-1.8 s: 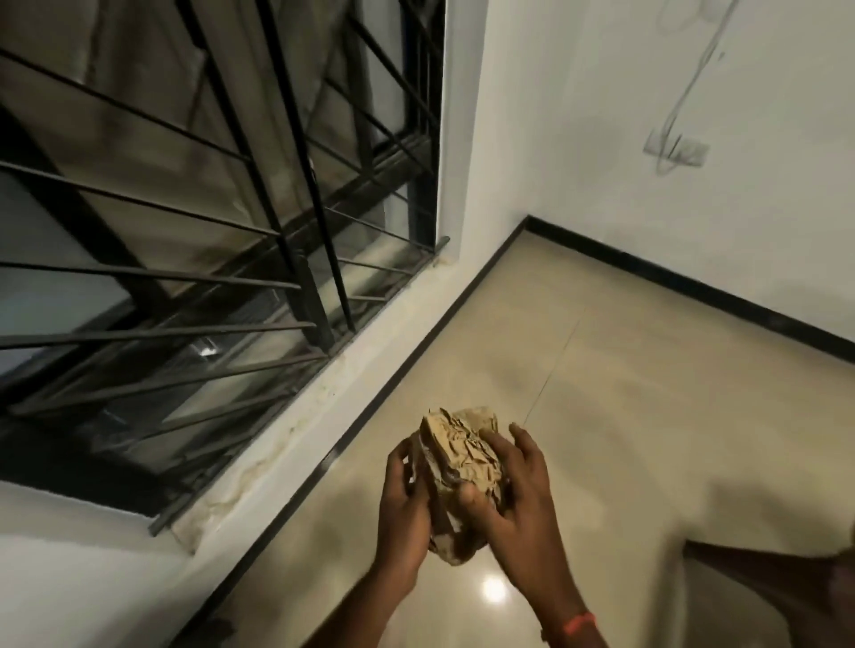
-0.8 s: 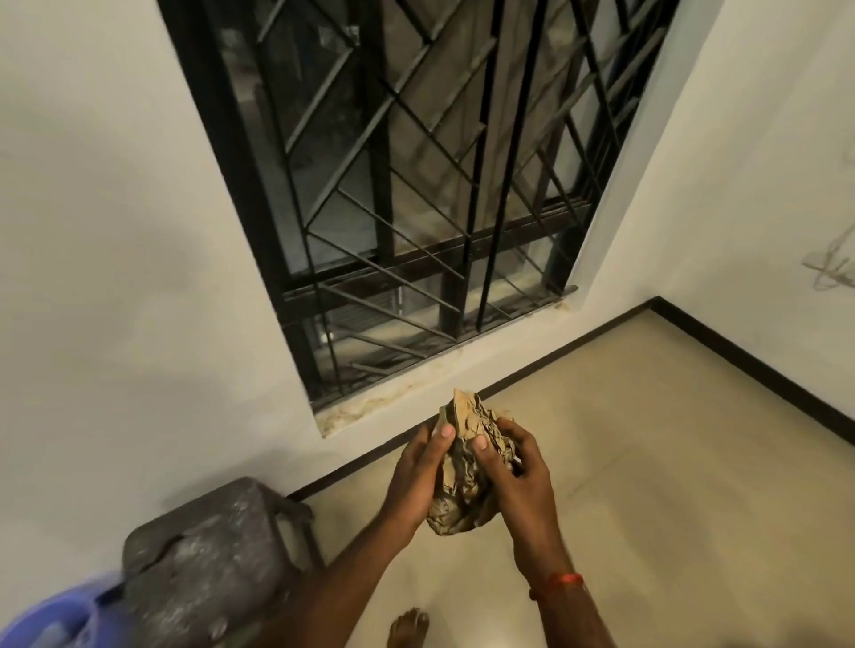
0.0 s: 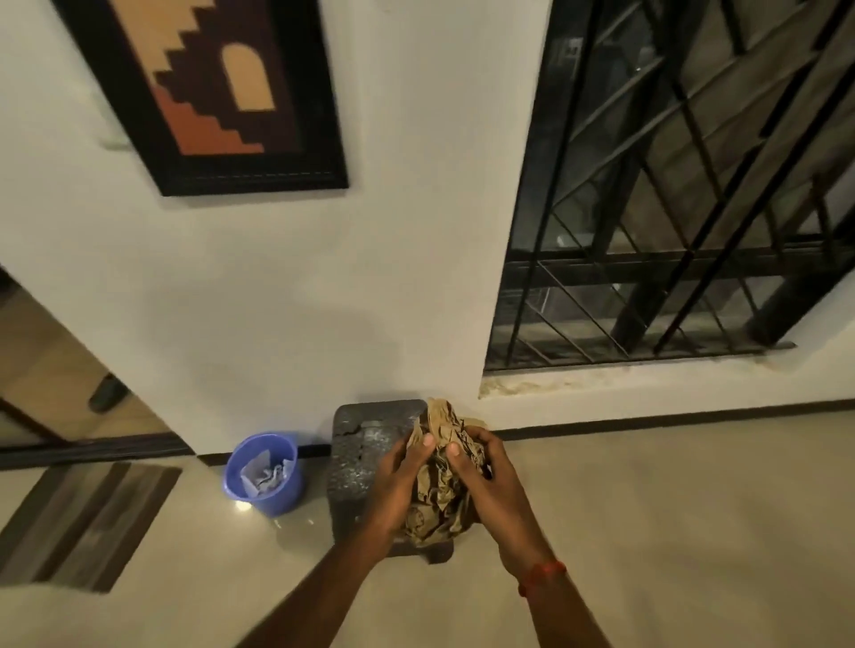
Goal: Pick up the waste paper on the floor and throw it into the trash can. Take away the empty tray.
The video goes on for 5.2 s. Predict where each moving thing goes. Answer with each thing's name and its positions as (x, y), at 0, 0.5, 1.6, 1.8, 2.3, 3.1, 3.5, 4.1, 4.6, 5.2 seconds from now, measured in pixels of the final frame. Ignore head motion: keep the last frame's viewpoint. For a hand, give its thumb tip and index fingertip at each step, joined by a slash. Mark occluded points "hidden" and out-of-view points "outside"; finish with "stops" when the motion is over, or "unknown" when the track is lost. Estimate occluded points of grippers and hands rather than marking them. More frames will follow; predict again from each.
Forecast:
crumpled brown paper: (442, 476) (319, 501) (247, 520) (251, 515) (267, 471) stops
left hand: (436, 437)/(438, 428) (189, 477)/(222, 473) (138, 413)/(160, 431) (150, 403)/(165, 415) (165, 383)/(169, 396) (149, 375)/(178, 359) (132, 406)/(189, 379) (50, 561)/(146, 498) outside outside
right hand: (449, 448)/(458, 426) (191, 490)/(231, 463) (140, 424)/(179, 416) (141, 412)/(192, 410) (212, 409)/(247, 400) (163, 407)/(199, 396) (149, 429)/(195, 417) (81, 561)/(140, 555) outside outside

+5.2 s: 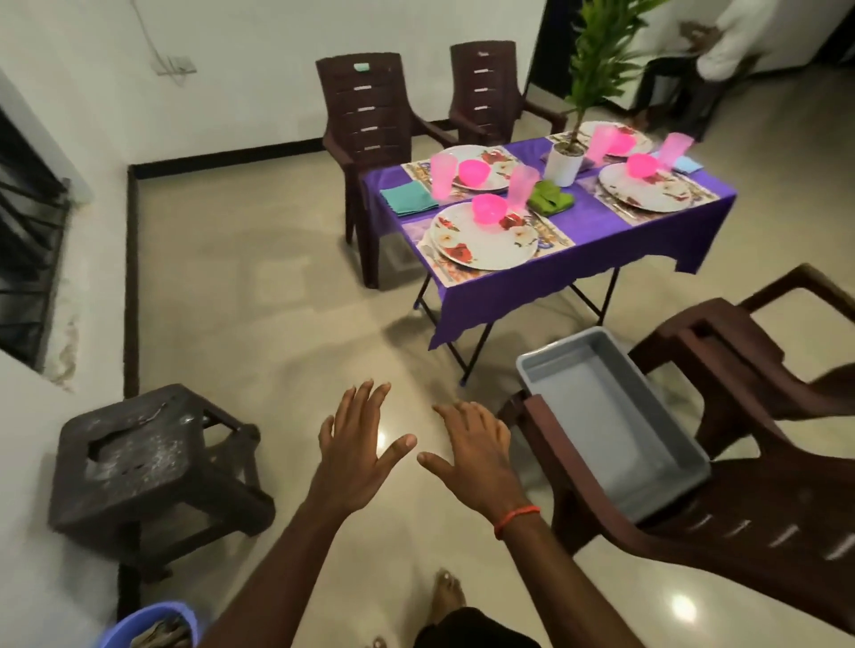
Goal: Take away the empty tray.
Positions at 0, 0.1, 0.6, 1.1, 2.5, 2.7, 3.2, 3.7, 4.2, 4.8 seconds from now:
gray plastic tray: (609, 422) (609, 422) (609, 422) (609, 422) (609, 422) (609, 422) (601, 414) (591, 421) (609, 400) (624, 377)
left hand: (410, 432)/(383, 383) (433, 427)/(408, 377) (544, 389)/(526, 342) (594, 376)/(578, 334) (617, 337)/(611, 319) (614, 341)/(605, 325) (593, 339)/(578, 322) (585, 337)/(571, 348) (604, 301)/(575, 322) (597, 271)/(564, 298)
right hand: (418, 449)/(437, 403) (441, 441)/(463, 396) (553, 404)/(575, 373) (598, 401)/(622, 381) (649, 400)/(678, 409) (649, 414)/(674, 426) (665, 449)/(688, 470) (666, 456)/(689, 490) (691, 436)/(709, 459) (729, 400)/(747, 418)

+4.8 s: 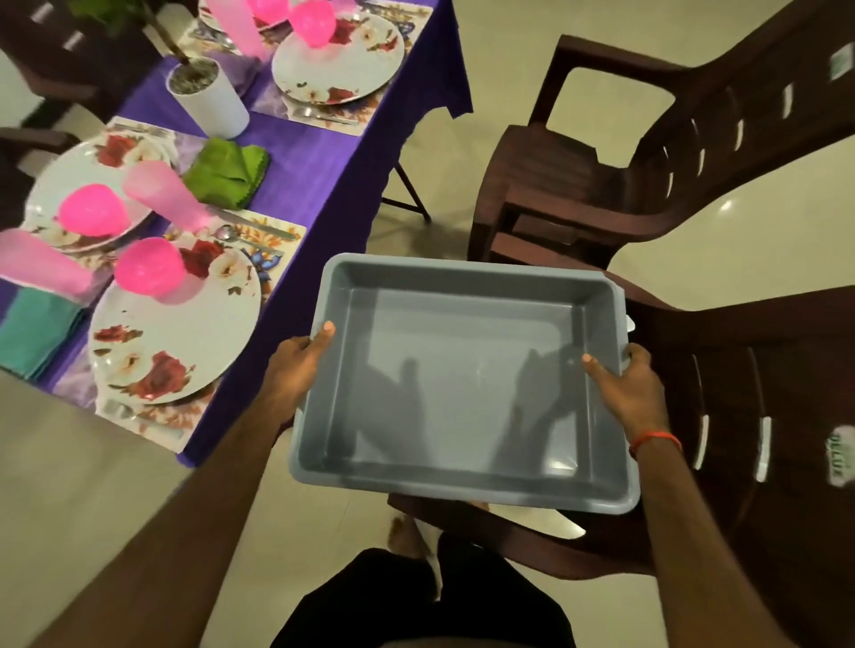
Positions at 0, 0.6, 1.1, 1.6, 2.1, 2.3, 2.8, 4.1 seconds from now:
gray plastic tray: (468, 382) (437, 467) (392, 577) outside outside outside outside outside
left hand: (332, 319)/(331, 358) (246, 465)/(250, 503) outside outside outside outside outside outside
right hand: (584, 356)/(611, 355) (561, 433)/(605, 406) (524, 537)/(556, 476) (486, 628)/(503, 557) outside outside outside outside

